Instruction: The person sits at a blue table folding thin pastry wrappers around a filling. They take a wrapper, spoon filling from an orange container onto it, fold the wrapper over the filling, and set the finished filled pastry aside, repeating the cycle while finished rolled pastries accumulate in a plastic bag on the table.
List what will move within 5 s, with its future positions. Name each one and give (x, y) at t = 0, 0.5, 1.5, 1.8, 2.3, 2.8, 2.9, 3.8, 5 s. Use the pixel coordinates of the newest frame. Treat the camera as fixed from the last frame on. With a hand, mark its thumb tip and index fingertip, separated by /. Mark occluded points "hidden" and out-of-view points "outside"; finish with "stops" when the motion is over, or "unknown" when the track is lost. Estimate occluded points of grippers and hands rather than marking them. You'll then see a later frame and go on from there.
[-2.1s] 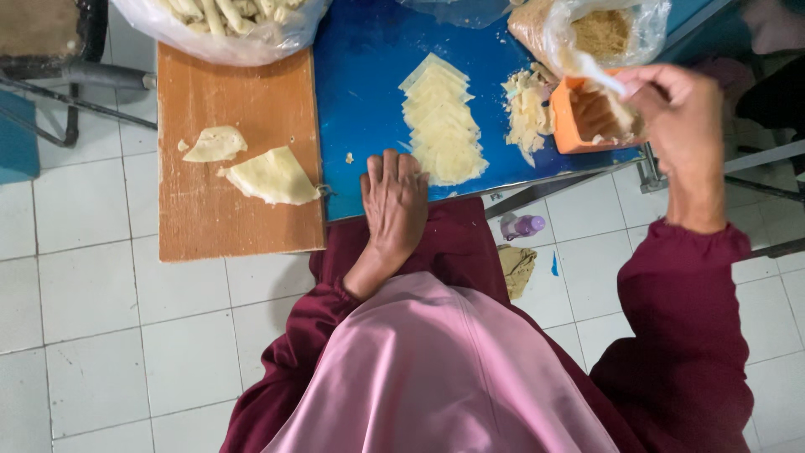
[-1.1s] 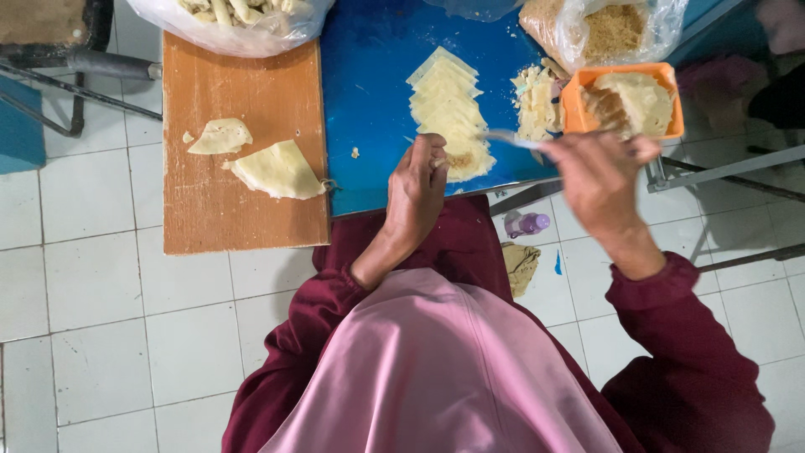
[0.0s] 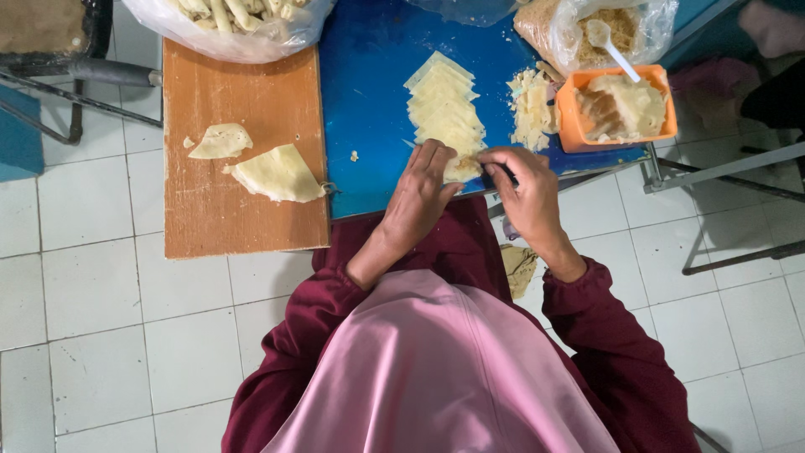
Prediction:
white plastic spoon: (609, 47) (609, 47) (609, 47) (609, 47) (609, 47) (609, 47) (609, 47) (609, 47) (623, 28)
thin pastry wrapper: (462, 167) (458, 172) (456, 164) (458, 161) (454, 149) (442, 128) (445, 127) hidden hidden
left hand: (461, 189)/(456, 154) (460, 191)/(456, 160) (457, 167)/(450, 160) (451, 156)/(451, 153) (447, 148)/(444, 143) (443, 186)/(446, 161) (443, 187)/(446, 160) (443, 187)/(448, 160) (444, 185)/(453, 159)
right hand: (488, 166)/(486, 156) (478, 167)/(471, 161) (463, 171)/(467, 160) (465, 156)/(466, 148) (462, 157)/(464, 146) (478, 126)/(444, 96) (476, 124)/(442, 96) (631, 15)/(625, 19) (653, 41)/(645, 37)

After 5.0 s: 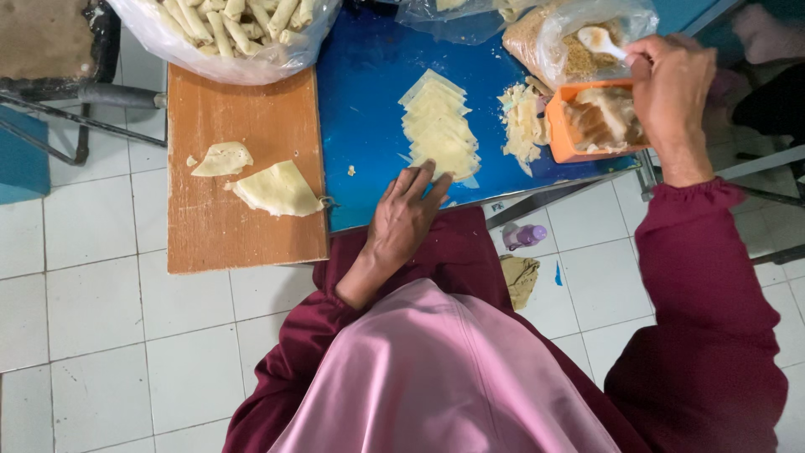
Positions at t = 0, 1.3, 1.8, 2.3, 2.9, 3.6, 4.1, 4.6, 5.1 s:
white plastic spoon: (606, 45) (476, 159) (468, 165) (607, 49) (588, 59) stops
left hand: (440, 198)/(448, 173) (424, 176)/(411, 165) (423, 168)/(421, 168) (438, 173)/(433, 152) (437, 173)/(438, 157) (437, 168)/(438, 164) (432, 164)/(434, 163) stops
right hand: (637, 57)/(629, 53) (495, 163)/(491, 156) (499, 171)/(494, 166) (631, 61)/(626, 68) (481, 187)/(477, 173) (458, 160)/(456, 154) (453, 166)/(452, 157) (451, 160)/(450, 154) (453, 167)/(453, 158)

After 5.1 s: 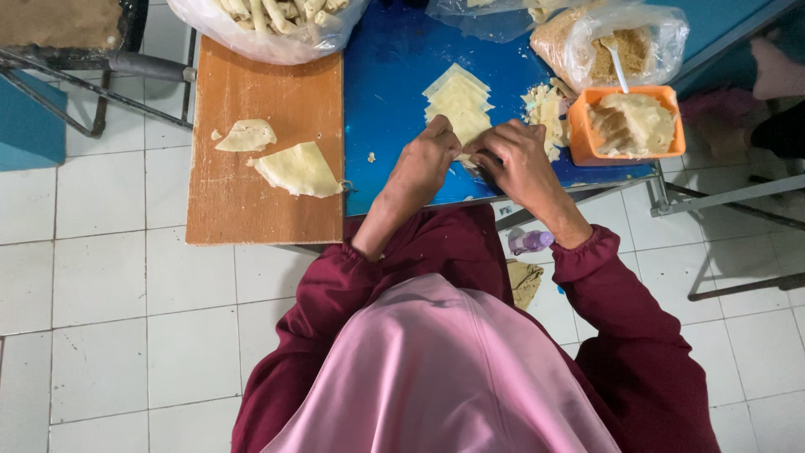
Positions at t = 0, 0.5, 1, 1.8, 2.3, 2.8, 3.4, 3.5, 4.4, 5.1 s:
thin pastry wrapper: (463, 157) (463, 155) (468, 156) (462, 156) (462, 154) (457, 136) (419, 9) hidden hidden hidden
left hand: (451, 150)/(454, 152) (461, 160)/(455, 144) (438, 166)/(464, 150) (439, 166)/(454, 152) (456, 144)/(454, 143) (440, 176)/(454, 151) (457, 184)/(461, 156) (458, 186)/(462, 157) stops
right hand: (472, 160)/(473, 151) (473, 153)/(473, 151) (473, 152)/(476, 150) (471, 151)/(471, 151) (468, 155)/(471, 151) (487, 144)/(464, 117) (443, 26)/(445, 3) outside (630, 57)/(633, 63) (642, 71)/(641, 71)

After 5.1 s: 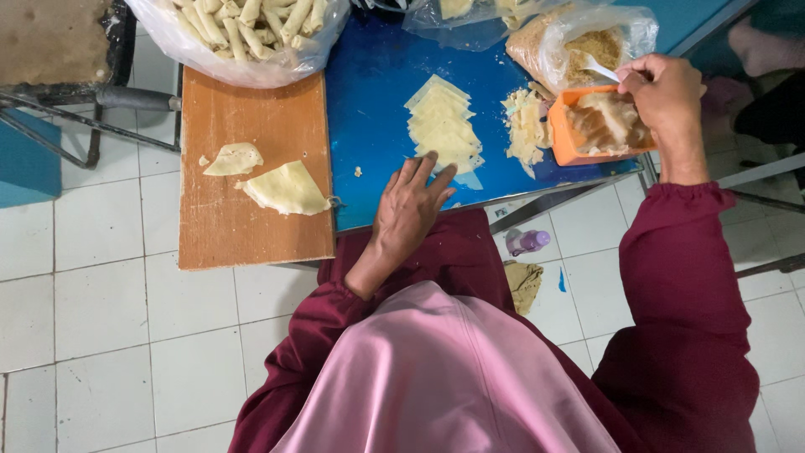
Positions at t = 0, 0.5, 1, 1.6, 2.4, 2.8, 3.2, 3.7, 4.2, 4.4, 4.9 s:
white plastic spoon: (601, 69) (547, 88) (470, 156) (520, 127) (616, 90) stops
left hand: (452, 192)/(452, 164) (424, 164)/(415, 152) (427, 162)/(420, 155) (432, 155)/(430, 149) (444, 174)/(441, 144) (447, 179)/(445, 145) (447, 176)/(450, 149) (442, 144)/(442, 144) (443, 155)/(440, 153) (444, 148)/(440, 150) (441, 145)/(438, 145)
right hand: (621, 69)/(620, 68) (582, 99)/(573, 91) (493, 154)/(498, 157) (554, 135)/(561, 137) (480, 164)/(489, 155) (471, 164)/(462, 153) (463, 154)/(466, 150) (461, 152)/(458, 145) (454, 157)/(458, 149) stops

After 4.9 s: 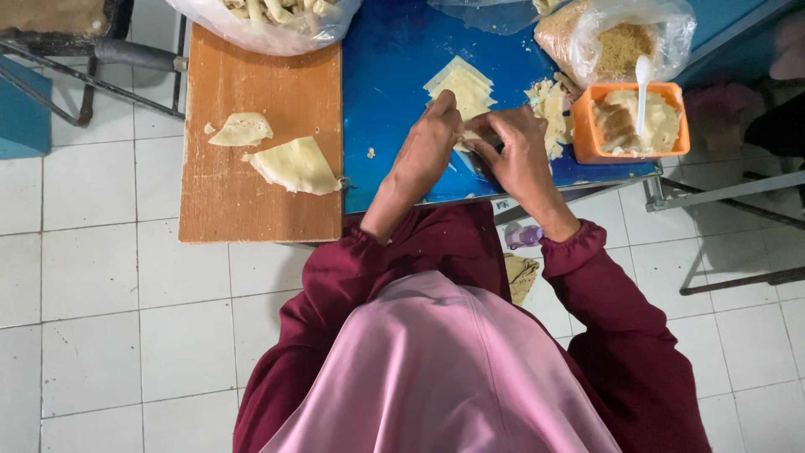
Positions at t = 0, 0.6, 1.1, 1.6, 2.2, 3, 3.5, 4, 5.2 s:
white plastic spoon: (643, 88) (643, 88) (643, 88) (643, 88) (638, 79) (622, 65) (639, 56) (495, 119) (638, 39)
thin pastry wrapper: (467, 138) (464, 131) (462, 109) hidden hidden hidden hidden hidden hidden
left hand: (457, 132)/(454, 131) (458, 133)/(455, 121) (442, 166)/(455, 138) (448, 159)/(455, 135) (445, 138)/(429, 122) (446, 123)/(442, 118) (449, 127)/(449, 111) (448, 126)/(449, 100) (462, 137)/(469, 107)
right hand: (469, 143)/(474, 133) (487, 148)/(478, 131) (471, 116)/(463, 82) outside (623, 110)/(651, 93) (651, 77)/(648, 66) (671, 70)/(661, 59) (530, 122)/(522, 118) (602, 81)/(591, 75)

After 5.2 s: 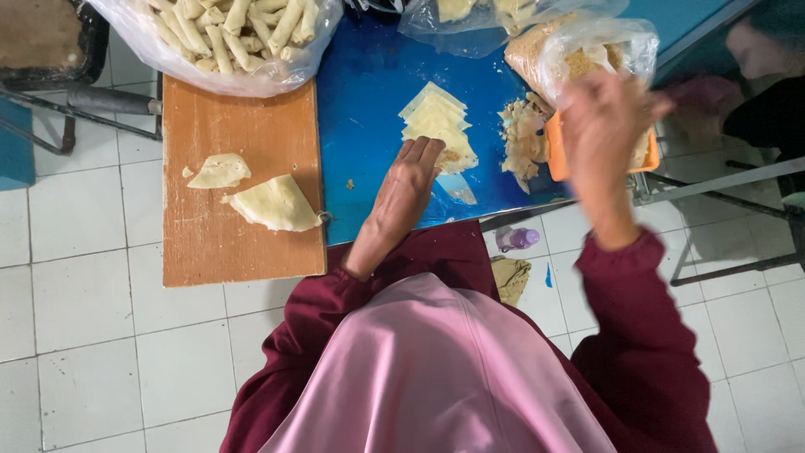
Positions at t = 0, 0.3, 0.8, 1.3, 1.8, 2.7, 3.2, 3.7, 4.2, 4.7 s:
white plastic spoon: (602, 59) (602, 59) (602, 59) (602, 59) (602, 59) (602, 59) (602, 59) (602, 59) (603, 66) (594, 78)
thin pastry wrapper: (453, 155) (459, 156) (449, 165) (447, 154) (443, 160) (437, 138) (433, 123) hidden hidden hidden
left hand: (438, 170)/(442, 143) (448, 177)/(456, 144) (447, 180)/(448, 147) (436, 153)/(436, 150) (441, 157)/(436, 153) (417, 166)/(425, 147) (409, 182)/(419, 153) (406, 180)/(419, 149) (422, 168)/(421, 146) (424, 161)/(410, 144)
right hand: (571, 109)/(560, 104) (484, 178)/(483, 164) (457, 174)/(460, 155) (459, 148)/(463, 144) (448, 158)/(449, 149) (461, 151)/(443, 125) (429, 123)/(413, 85) (603, 44)/(602, 40) (619, 78)/(626, 77) (618, 90)/(617, 82)

